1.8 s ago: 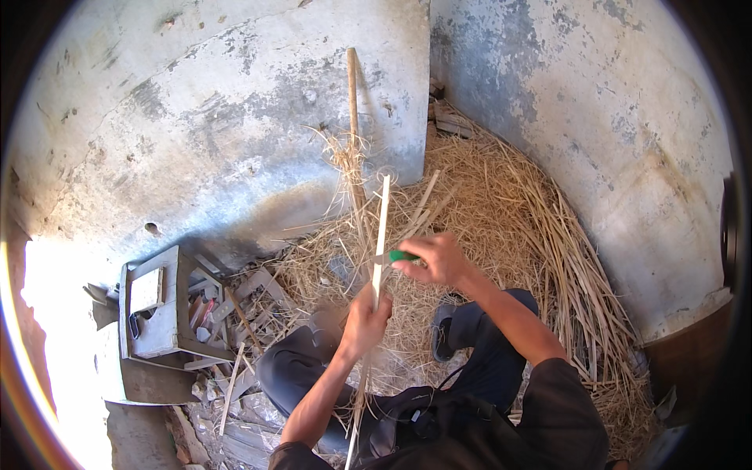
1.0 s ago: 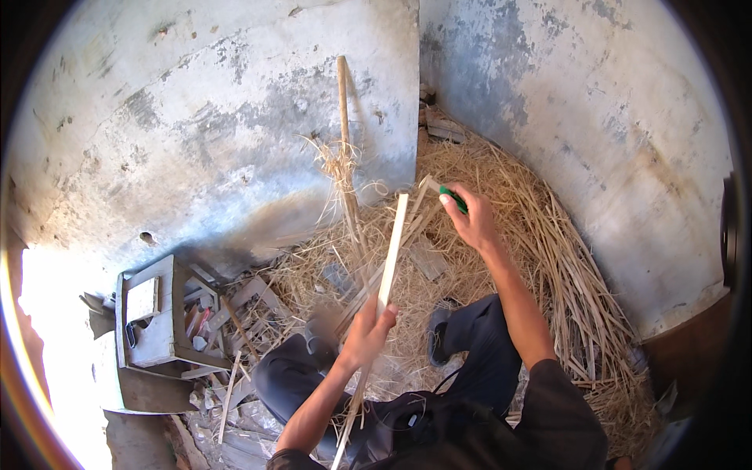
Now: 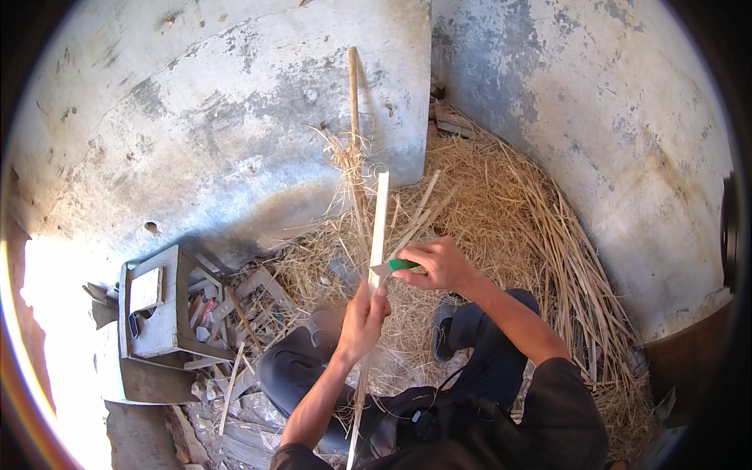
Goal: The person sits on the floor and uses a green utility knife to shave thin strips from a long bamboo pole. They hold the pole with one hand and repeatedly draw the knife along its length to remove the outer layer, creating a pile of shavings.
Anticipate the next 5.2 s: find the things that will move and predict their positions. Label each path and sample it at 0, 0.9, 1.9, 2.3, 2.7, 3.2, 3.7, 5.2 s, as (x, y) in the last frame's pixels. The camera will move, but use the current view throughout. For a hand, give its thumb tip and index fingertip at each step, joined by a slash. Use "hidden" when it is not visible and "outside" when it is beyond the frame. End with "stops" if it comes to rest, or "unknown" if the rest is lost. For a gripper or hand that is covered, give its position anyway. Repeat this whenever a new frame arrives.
long pale bamboo strip: (372, 294) (384, 299) (392, 302) (395, 303) (384, 301) (371, 294) stops
green utility knife: (397, 264) (436, 205) (434, 210) (451, 200) (450, 203) (399, 262) (397, 263) (412, 237)
left hand: (380, 288)/(384, 288) (393, 298)/(390, 307) (399, 301)/(396, 313) (403, 304)/(400, 319) (395, 297)/(393, 306) (382, 289)/(381, 294) (386, 291)/(385, 287) (387, 291)/(382, 302)
right hand: (396, 275)/(403, 262) (432, 213)/(437, 205) (428, 219)/(433, 207) (448, 198)/(450, 194) (445, 207)/(443, 203) (398, 272)/(400, 257) (397, 274)/(399, 259) (410, 247)/(414, 235)

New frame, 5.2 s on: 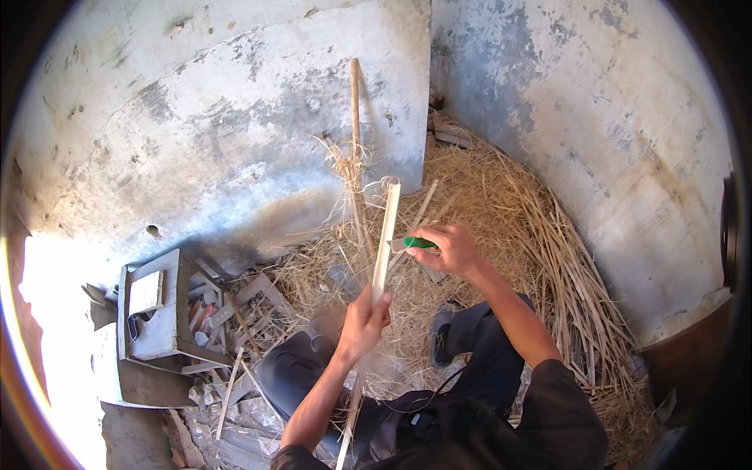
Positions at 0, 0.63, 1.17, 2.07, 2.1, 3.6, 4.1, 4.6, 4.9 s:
green utility knife: (412, 242) (410, 246) (406, 247) (494, 169) (493, 175) (432, 215) (499, 168) (449, 254) (433, 218)
left hand: (388, 294)/(383, 305) (389, 294)/(382, 302) (391, 295)/(383, 303) (394, 307)/(386, 312) (394, 307)/(386, 312) (399, 303)/(394, 312) (397, 309)/(393, 317) (391, 294)/(395, 298) (394, 299)/(398, 296)
right hand: (410, 252)/(414, 240) (409, 255)/(411, 243) (405, 255)/(406, 244) (474, 180)/(473, 181) (480, 179)/(479, 180) (426, 223)/(432, 214) (488, 169)/(487, 174) (445, 266)/(454, 254) (418, 223)/(411, 228)

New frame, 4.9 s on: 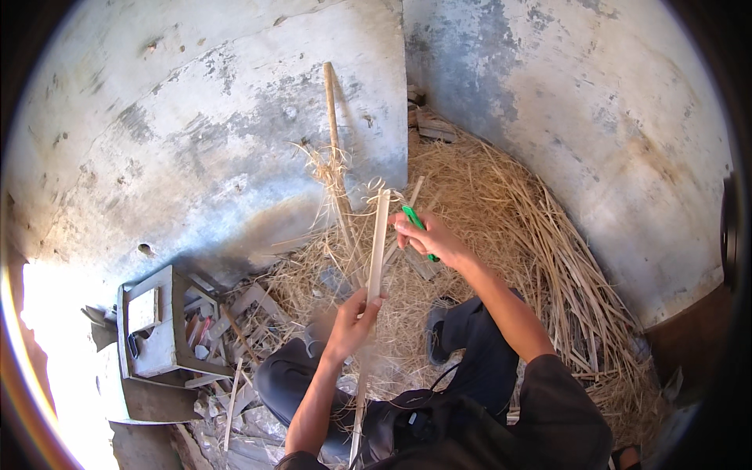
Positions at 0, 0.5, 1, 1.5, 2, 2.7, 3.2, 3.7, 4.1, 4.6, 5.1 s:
long pale bamboo strip: (372, 302) (385, 305) (358, 294) (356, 293) (356, 293) (385, 306) (358, 292) (355, 295) (357, 294) (383, 308) (383, 307)
green utility knife: (412, 217) (428, 200) (377, 274) (378, 273) (377, 272) (444, 175) (385, 263) (376, 275) (381, 269) (444, 177) (419, 215)
left hand: (379, 301)/(384, 297) (387, 333)/(388, 327) (363, 295)/(371, 300) (351, 290)/(366, 307) (353, 291)/(363, 310) (381, 311)/(384, 330) (355, 290)/(367, 308) (353, 292)/(365, 308) (357, 293)/(365, 313) (382, 312)/(387, 328) (386, 304)/(392, 308)
right hand: (397, 224)/(392, 229) (409, 208)/(404, 210) (378, 284)/(379, 270) (377, 283)/(378, 267) (378, 283)/(380, 266) (439, 181)/(438, 179) (384, 272)/(386, 262) (377, 286)/(379, 273) (381, 280)/(383, 266) (440, 182)/(437, 183) (395, 232)/(391, 229)

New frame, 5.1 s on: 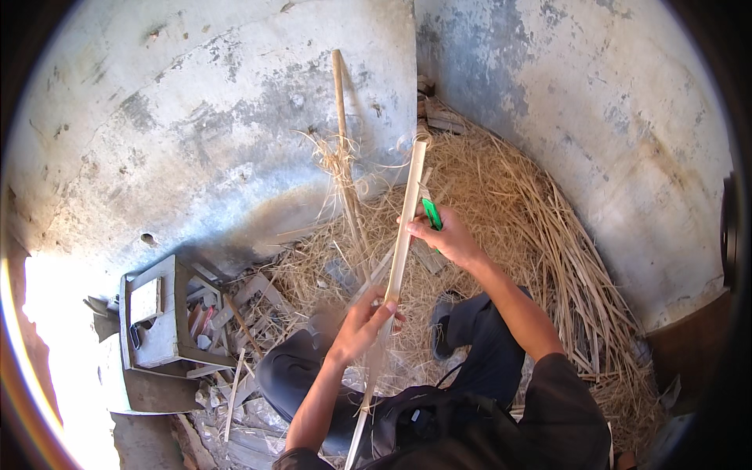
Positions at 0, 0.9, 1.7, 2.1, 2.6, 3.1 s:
long pale bamboo strip: (390, 303) (363, 297) (385, 310) (366, 302) (362, 299) (358, 301)
green utility knife: (430, 209) (384, 271) (435, 186) (402, 238) (377, 288) (373, 289)
left hand: (393, 300)/(399, 304) (358, 286)/(374, 296) (380, 308)/(389, 321) (384, 311)/(376, 309) (383, 302)/(376, 294) (373, 297)/(365, 291)
right hand: (405, 226)/(400, 222) (383, 284)/(387, 268) (429, 197)/(430, 194) (401, 246)/(401, 236) (380, 299)/(382, 285) (373, 300)/(378, 286)

